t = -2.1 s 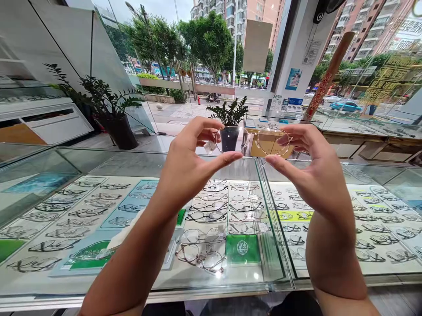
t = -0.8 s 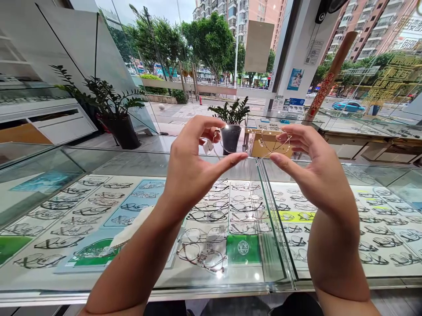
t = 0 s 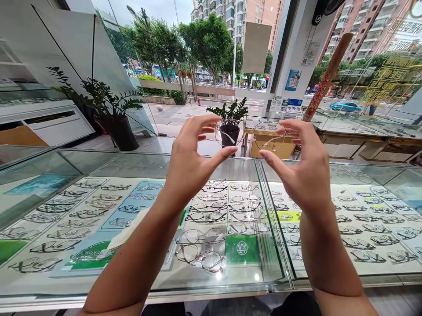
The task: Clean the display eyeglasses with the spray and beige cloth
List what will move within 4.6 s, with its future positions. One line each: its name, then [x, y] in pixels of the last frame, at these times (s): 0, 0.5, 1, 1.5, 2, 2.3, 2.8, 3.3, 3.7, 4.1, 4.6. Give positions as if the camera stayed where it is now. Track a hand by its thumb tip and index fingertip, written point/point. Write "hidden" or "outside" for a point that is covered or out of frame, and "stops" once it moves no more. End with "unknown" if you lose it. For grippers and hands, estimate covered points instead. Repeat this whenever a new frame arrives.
gold wire-frame eyeglasses with tag: [251, 137] [251, 138] [251, 137] [252, 135] [253, 137] [250, 146] [246, 156] [251, 153] [254, 196] [259, 230] [265, 235]
left hand: [237, 150]/[222, 121] [239, 150]/[225, 121] [237, 148]/[225, 121] [236, 147]/[225, 121] [238, 149]/[226, 121] [241, 159]/[240, 133] [242, 167]/[245, 135] [228, 156]/[221, 128] [264, 219]/[260, 216] [264, 238]/[259, 239] [261, 245]/[259, 243]
right hand: [265, 152]/[274, 123] [267, 151]/[274, 122] [267, 151]/[275, 122] [268, 148]/[277, 117] [287, 132]/[278, 122] [267, 146]/[264, 147] [255, 160]/[253, 163] [259, 160]/[257, 160] [262, 218]/[254, 214] [285, 255]/[276, 245] [292, 227]/[295, 239]

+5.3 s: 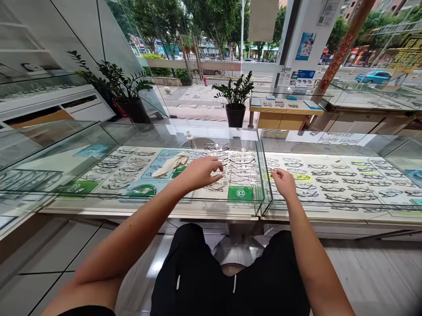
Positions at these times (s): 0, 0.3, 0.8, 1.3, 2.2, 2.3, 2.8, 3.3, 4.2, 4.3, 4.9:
dark round-rimmed eyeglasses: [215, 183] [215, 183] [214, 183] [215, 180] [217, 166] [217, 166] [236, 165] [244, 160] [206, 125] stops
left hand: [223, 176]/[222, 175] [208, 186]/[207, 185] [212, 186]/[209, 185] [211, 179]/[208, 181] [214, 166]/[212, 168] [215, 167]/[211, 169] [237, 171]/[235, 171] [245, 168]/[241, 169] [206, 125]/[206, 130] stops
right hand: [271, 171]/[275, 180] [271, 172]/[274, 180] [271, 172]/[273, 181] [271, 172]/[274, 181] [271, 171]/[273, 180] [271, 171]/[273, 180] [271, 171]/[274, 180] [270, 171]/[274, 180] [222, 147]/[223, 150] [217, 149]/[218, 151] [214, 154]/[214, 154]

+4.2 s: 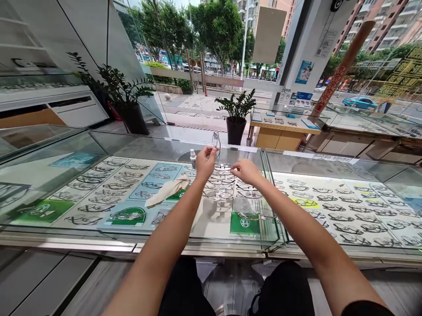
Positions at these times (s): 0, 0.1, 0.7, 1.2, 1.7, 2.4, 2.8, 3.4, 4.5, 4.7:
right hand: [232, 172]/[232, 174] [225, 173]/[226, 174] [221, 177]/[221, 177] [220, 173]/[221, 174] [224, 159]/[225, 160] [224, 158]/[225, 159] [220, 176]/[223, 176] [220, 177]/[221, 179] [219, 183]/[221, 186] [216, 190]/[219, 190]

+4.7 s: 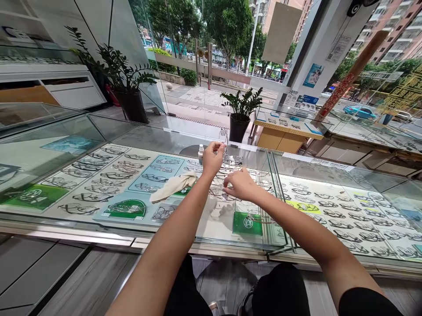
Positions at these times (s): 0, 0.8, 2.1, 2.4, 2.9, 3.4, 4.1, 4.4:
dark round-rimmed eyeglasses: [224, 142] [241, 147] [259, 162] [251, 157] [251, 158] [257, 160] [262, 163] [264, 164]
left hand: [223, 145]/[224, 147] [240, 150]/[239, 153] [258, 164]/[253, 165] [249, 155]/[244, 158] [250, 159]/[248, 160] [253, 163]/[252, 165] [260, 169]/[258, 170] [260, 169]/[257, 171]
right hand: [224, 189]/[227, 189] [247, 169]/[247, 172] [266, 166]/[263, 169] [269, 164]/[269, 170] [260, 174]/[254, 168] [267, 170]/[271, 154] [257, 174]/[255, 167] [255, 176]/[253, 170]

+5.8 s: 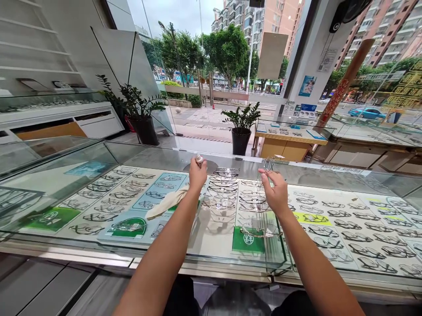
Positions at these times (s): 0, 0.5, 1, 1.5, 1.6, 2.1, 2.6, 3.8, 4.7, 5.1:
dark round-rimmed eyeglasses: [268, 170] [253, 177] [248, 181] [249, 181] [254, 181] [254, 182] [246, 183] [257, 180] [261, 179] [266, 177]
small white spray bottle: [198, 164] [231, 180] [238, 182] [235, 182] [237, 184] [241, 188] [231, 183] [211, 166] [198, 167] [199, 169]
beige cleaning cloth: [167, 203] [167, 203] [167, 203] [167, 203] [167, 203] [167, 203] [167, 203] [167, 203] [167, 203] [152, 214]
left hand: [207, 162]/[204, 159] [230, 164]/[234, 183] [242, 174]/[239, 188] [243, 175]/[238, 188] [248, 181]/[238, 191] [253, 186]/[238, 194] [241, 176]/[230, 190] [219, 161]/[217, 170] [204, 168]/[189, 162] [194, 180]/[189, 171]
right hand: [263, 176]/[258, 171] [253, 182]/[249, 188] [247, 187]/[243, 195] [250, 184]/[244, 191] [256, 179]/[248, 184] [256, 179]/[248, 181] [246, 189]/[242, 197] [257, 178]/[251, 183] [258, 177]/[253, 182] [261, 175]/[256, 179]

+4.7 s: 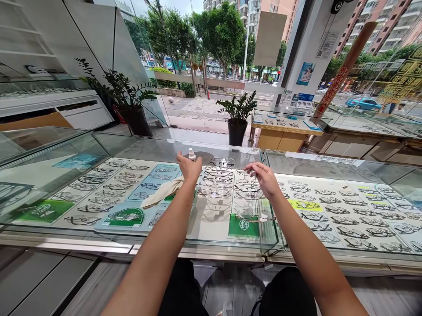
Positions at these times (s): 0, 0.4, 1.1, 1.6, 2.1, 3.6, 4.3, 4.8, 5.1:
dark round-rimmed eyeglasses: [255, 167] [260, 165] [261, 165] [257, 164] [245, 169] [243, 169] [243, 170] [244, 170] [248, 167]
beige cleaning cloth: [162, 193] [146, 203] [175, 182] [236, 163] [242, 166] [240, 165] [240, 168] [242, 168] [244, 165]
left hand: [198, 158]/[183, 152] [188, 169]/[183, 161] [173, 171]/[174, 169] [232, 149]/[229, 149] [242, 158]/[237, 158] [246, 161]/[244, 166] [241, 157]/[242, 167] [243, 159]/[242, 168] [247, 166]/[247, 163]
right hand: [252, 165]/[247, 170] [255, 163]/[250, 167] [257, 163]/[251, 167] [256, 165]/[251, 169] [245, 172]/[241, 179] [240, 177]/[238, 181] [243, 175]/[240, 179] [241, 177]/[238, 181] [246, 172]/[243, 177]

